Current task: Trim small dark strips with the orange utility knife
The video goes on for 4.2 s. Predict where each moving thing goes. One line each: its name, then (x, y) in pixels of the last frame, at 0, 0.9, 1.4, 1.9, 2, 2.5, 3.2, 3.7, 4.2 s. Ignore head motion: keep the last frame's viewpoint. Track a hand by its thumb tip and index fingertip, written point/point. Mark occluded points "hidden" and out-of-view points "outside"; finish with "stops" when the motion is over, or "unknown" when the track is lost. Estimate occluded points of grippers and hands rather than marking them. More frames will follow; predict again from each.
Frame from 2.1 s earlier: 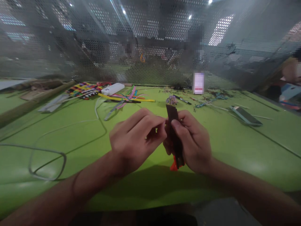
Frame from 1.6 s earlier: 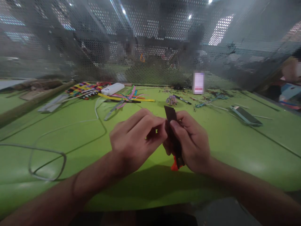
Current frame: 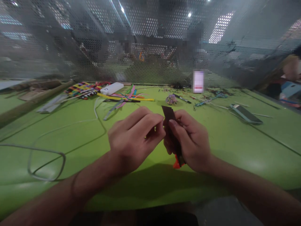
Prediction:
orange utility knife: (175, 140) (175, 139) (177, 125) (174, 128) (174, 128) (173, 128) (173, 129) stops
small dark strip: hidden (161, 117) (166, 119) (167, 121) (167, 121) (167, 122) (167, 122) (166, 123) hidden
left hand: (159, 118)/(167, 128) (159, 118)/(160, 119) (165, 122)/(161, 122) (167, 124)/(162, 124) (167, 123)/(163, 124) (167, 122)/(163, 125) (170, 123)/(163, 126) (167, 123)/(161, 126) (167, 124)/(162, 127)
right hand: (168, 119)/(168, 129) (168, 119)/(168, 129) (173, 113)/(171, 111) (173, 120)/(173, 113) (173, 120)/(173, 113) (171, 121)/(171, 113) (170, 120)/(170, 112) stops

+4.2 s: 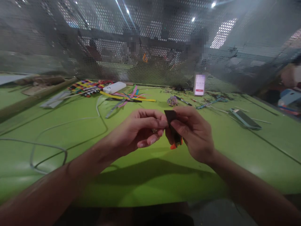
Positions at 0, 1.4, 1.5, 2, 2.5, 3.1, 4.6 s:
orange utility knife: (175, 132) (174, 132) (174, 132) (174, 132) (175, 131) (175, 132) (172, 126)
right hand: (173, 122)/(171, 114) (172, 123)/(171, 115) (172, 123)/(170, 116) (171, 123)/(169, 115) (171, 121)/(170, 115) (172, 122)/(171, 115) (172, 123)/(166, 119)

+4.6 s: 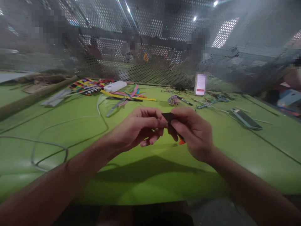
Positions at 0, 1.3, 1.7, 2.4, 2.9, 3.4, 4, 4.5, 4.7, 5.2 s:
orange utility knife: (173, 126) (170, 122) (170, 122) (169, 121) (168, 121) (168, 121) (184, 132) stops
left hand: (166, 126)/(163, 125) (168, 127)/(163, 125) (167, 128)/(163, 127) (166, 128)/(163, 126) (167, 128)/(163, 127) (168, 129)/(163, 127) (168, 118)/(167, 120) (165, 120)/(167, 122) stops
right hand: (173, 122)/(168, 119) (173, 123)/(166, 121) (172, 125)/(164, 121) (171, 125)/(163, 121) (170, 125)/(162, 121) (170, 126)/(163, 123) (171, 116)/(171, 116) (167, 116)/(170, 117) (166, 115)/(170, 117) (163, 117)/(169, 122)

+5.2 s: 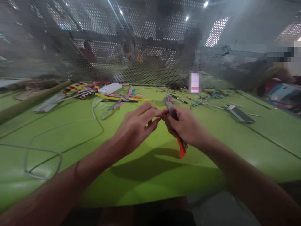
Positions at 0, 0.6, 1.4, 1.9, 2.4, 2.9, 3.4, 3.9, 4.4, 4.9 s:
orange utility knife: (177, 129) (179, 136) (173, 122) (166, 118) (178, 127) (186, 119) (197, 123) (198, 157) (187, 136) (186, 136)
small dark strip: (161, 114) (161, 118) (160, 117) (158, 119) hidden hidden hidden hidden hidden hidden
left hand: (158, 117)/(162, 119) (156, 123)/(160, 126) (164, 121)/(162, 121) (156, 122)/(157, 124) (151, 117)/(153, 118) (140, 108)/(141, 111) (153, 118)/(152, 121) (153, 185)/(160, 191) (141, 200)/(155, 183) (145, 183)/(150, 161)
right hand: (157, 115)/(164, 121) (154, 122)/(167, 128) (161, 115)/(163, 117) (159, 119)/(161, 120) (164, 112)/(166, 115) (173, 101)/(179, 105) (176, 114)/(179, 112) (194, 175)/(179, 179) (169, 136)/(167, 130) (167, 135)/(164, 130)

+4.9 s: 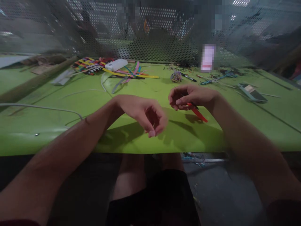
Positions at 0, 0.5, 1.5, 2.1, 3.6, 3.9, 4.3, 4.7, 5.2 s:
orange utility knife: (193, 108) (190, 101) (187, 105) (187, 105) (187, 105) (187, 105) (188, 100) (172, 84) (176, 77)
left hand: (154, 139)/(159, 124) (161, 116)/(159, 114) (153, 93)/(159, 92) (150, 90)/(154, 89) (163, 91)/(160, 92) (159, 90)/(157, 90) (158, 84)/(154, 84) (162, 84)/(156, 86) (165, 92)/(159, 92)
right hand: (175, 105)/(172, 102) (172, 91)/(174, 91) (198, 92)/(197, 91) (197, 100)/(200, 100) (166, 75)/(168, 73) (173, 94)/(178, 91) (177, 100)/(183, 96) (158, 81)/(165, 80) (161, 76)/(166, 80)

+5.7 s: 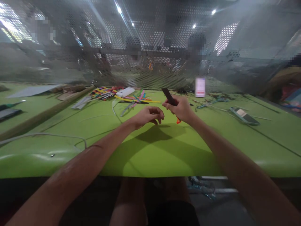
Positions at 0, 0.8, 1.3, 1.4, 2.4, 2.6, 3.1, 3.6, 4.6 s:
orange utility knife: (173, 105) (169, 113) stops
right hand: (162, 103)/(166, 105) (165, 109)/(168, 115) (165, 110)/(168, 115) stops

